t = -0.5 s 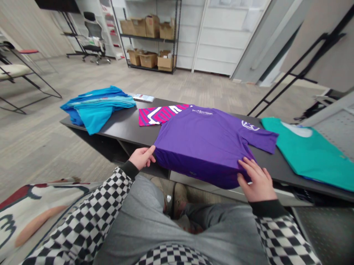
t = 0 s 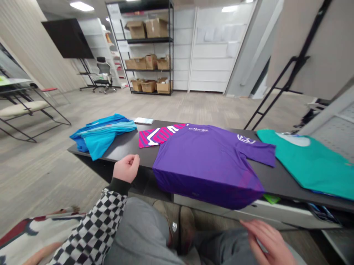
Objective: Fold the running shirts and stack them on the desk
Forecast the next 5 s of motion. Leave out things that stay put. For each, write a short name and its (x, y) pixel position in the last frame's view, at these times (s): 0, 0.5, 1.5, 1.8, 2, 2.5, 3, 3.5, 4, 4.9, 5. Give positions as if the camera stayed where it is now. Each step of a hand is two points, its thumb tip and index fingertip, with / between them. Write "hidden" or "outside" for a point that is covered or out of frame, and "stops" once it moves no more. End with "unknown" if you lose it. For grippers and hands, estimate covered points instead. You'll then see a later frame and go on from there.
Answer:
purple running shirt with pink sleeve: (204, 161) (196, 161) (201, 166) (199, 164) (202, 164) (203, 166) (205, 164) (201, 159) (205, 158) (209, 162) (209, 162)
left hand: (138, 156)/(137, 162) (153, 128)/(146, 131) (208, 127)/(205, 130) (180, 128)/(180, 129) (182, 127)/(181, 130) (183, 122)/(181, 124) (178, 121)/(177, 123) (158, 173)/(159, 176) (168, 176)/(163, 181) (172, 177)/(169, 181) (173, 179)/(169, 179)
right hand: (253, 237)/(244, 225) (258, 236)/(249, 226) (258, 238)/(250, 233) (258, 238)/(249, 232) (254, 225)/(243, 218) (212, 162)/(210, 155) (212, 163)/(210, 155) (209, 160)/(209, 153) (199, 166)/(195, 167) (177, 180)/(177, 184) (175, 182)/(175, 185)

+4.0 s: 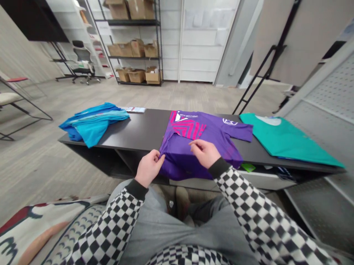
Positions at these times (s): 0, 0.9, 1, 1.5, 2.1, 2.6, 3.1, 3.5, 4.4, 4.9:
purple running shirt with pink sleeve: (196, 141) (200, 144) (200, 144) (200, 145) (200, 145) (197, 146) (203, 147) (202, 146) (196, 147) (196, 148)
left hand: (164, 156)/(159, 161) (167, 156)/(165, 161) (168, 158)/(165, 159) (170, 159)/(166, 158) (168, 158)/(164, 160) (170, 179)/(167, 180) (172, 176)/(170, 177) (173, 178)/(173, 178) stops
right hand: (191, 144)/(188, 146) (172, 159)/(173, 163) (170, 161)/(171, 164) (172, 164)/(171, 167) (185, 189)/(184, 191) (250, 129)/(249, 128) (247, 119)/(249, 122) (202, 105)/(205, 104) (176, 117)/(177, 118) (183, 136)/(182, 137)

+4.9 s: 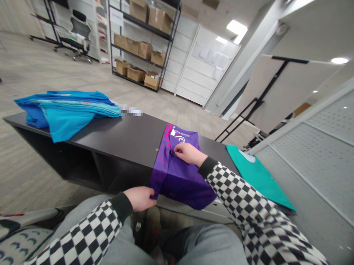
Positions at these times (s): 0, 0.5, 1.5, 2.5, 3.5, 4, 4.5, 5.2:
purple running shirt with pink sleeve: (181, 166) (180, 168) (178, 163) (178, 162) (175, 162) (173, 163) (173, 164) (177, 164)
left hand: (156, 202)/(154, 201) (156, 204)/(153, 201) (218, 205)/(211, 204) (206, 196)/(201, 204) (197, 200)/(194, 203) (171, 222)/(167, 225) (177, 231)/(173, 230) (141, 189)/(135, 194)
right hand: (177, 153)/(175, 155) (174, 150)/(173, 153) (192, 143)/(190, 138) (191, 142)/(190, 137) (192, 140)/(191, 136) (194, 139)/(192, 137) (192, 139)/(192, 137) (199, 142)/(196, 139)

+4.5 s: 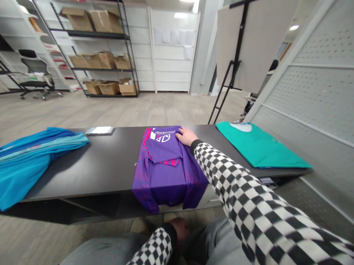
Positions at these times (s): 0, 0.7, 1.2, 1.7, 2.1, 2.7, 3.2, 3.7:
left hand: (194, 235)/(190, 236) (132, 215)/(130, 221) (146, 202)/(146, 196) (142, 203)/(139, 203) (146, 197)/(145, 193) (143, 189)/(143, 200) (146, 192)/(142, 198) (141, 194)/(140, 200)
right hand: (176, 133)/(177, 130) (185, 133)/(182, 131) (202, 132)/(199, 127) (179, 218)/(177, 212) (143, 199)/(145, 201) (148, 195)/(150, 196) (156, 191)/(156, 200) (167, 205)/(165, 204)

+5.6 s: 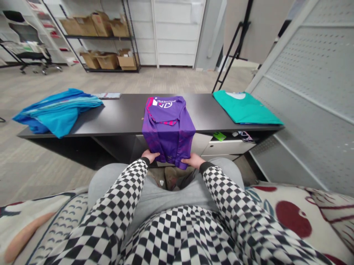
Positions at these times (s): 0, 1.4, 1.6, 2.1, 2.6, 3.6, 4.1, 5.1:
purple running shirt with pink sleeve: (169, 129) (171, 151) (170, 151) (171, 151) (170, 150) (168, 116) (168, 120) (168, 122)
left hand: (161, 154)/(157, 152) (152, 183)/(147, 175) (150, 189)/(146, 179) (140, 198)/(146, 184) (142, 202)/(151, 194) (144, 113)/(143, 113) (151, 94)/(150, 94) (149, 103)/(146, 104)
right hand: (181, 162)/(182, 159) (201, 183)/(200, 175) (200, 189)/(199, 180) (208, 195)/(201, 185) (205, 193)/(199, 190) (198, 108)/(199, 111) (182, 92)/(184, 93) (181, 99)/(186, 102)

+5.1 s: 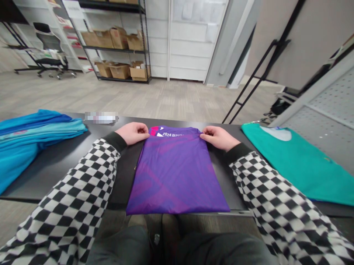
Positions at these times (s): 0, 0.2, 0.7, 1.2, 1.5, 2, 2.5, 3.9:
purple running shirt with pink sleeve: (176, 169) (176, 168) (176, 164) (176, 161) stops
left hand: (151, 137)/(146, 136) (154, 140)/(148, 138) (154, 128)/(150, 128) (155, 128)/(153, 126) (153, 124)/(153, 123) (157, 124)/(154, 120) (158, 172)/(164, 150) (176, 200)/(180, 172)
right hand: (199, 136)/(204, 138) (199, 137)/(203, 139) (203, 130)/(204, 132) (200, 130)/(200, 129) (199, 130)/(198, 127) (196, 131)/(194, 126) (194, 160)/(188, 143) (194, 146)/(189, 135)

